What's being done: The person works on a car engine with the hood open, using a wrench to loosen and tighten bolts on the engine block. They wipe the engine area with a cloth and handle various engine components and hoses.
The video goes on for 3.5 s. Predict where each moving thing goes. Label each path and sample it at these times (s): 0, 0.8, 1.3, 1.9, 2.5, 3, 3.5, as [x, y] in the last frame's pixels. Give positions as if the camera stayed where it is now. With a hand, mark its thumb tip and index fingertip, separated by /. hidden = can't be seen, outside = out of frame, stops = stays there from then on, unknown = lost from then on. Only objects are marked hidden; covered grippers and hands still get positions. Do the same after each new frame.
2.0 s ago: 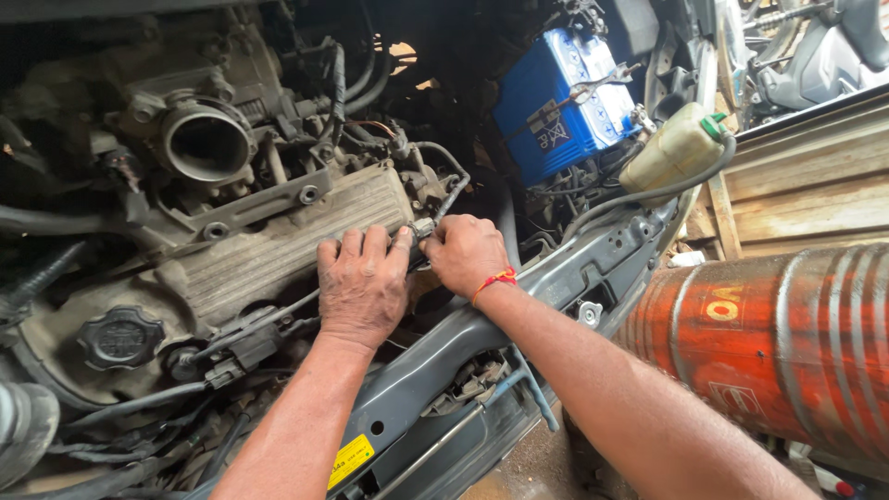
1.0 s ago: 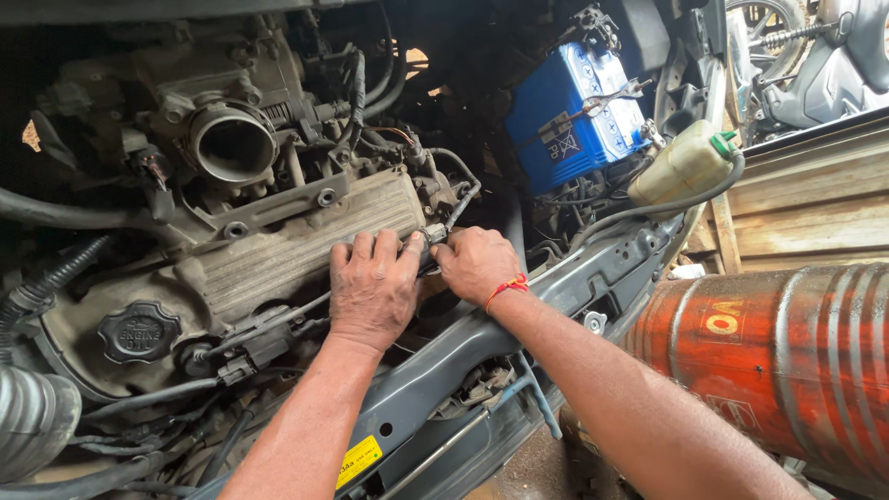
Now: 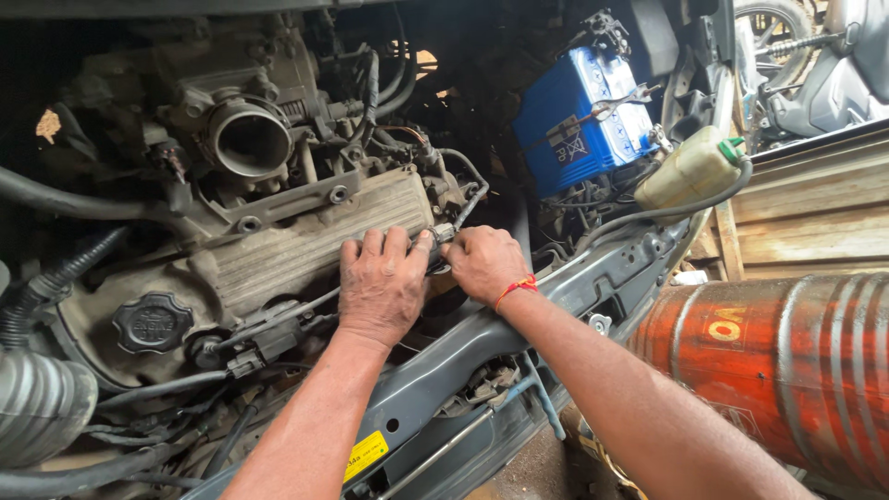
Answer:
left hand: [420, 266]/[424, 234] [416, 260]/[425, 232] [415, 262]/[423, 234] [425, 274]/[425, 233] [429, 289]/[436, 236] [440, 288]/[438, 230] [400, 317]/[381, 305]
right hand: [442, 247]/[454, 254] [443, 247]/[456, 252] [445, 244]/[455, 252] [471, 243]/[470, 239] [483, 260]/[464, 221] [469, 273]/[450, 227] [453, 275]/[430, 235]

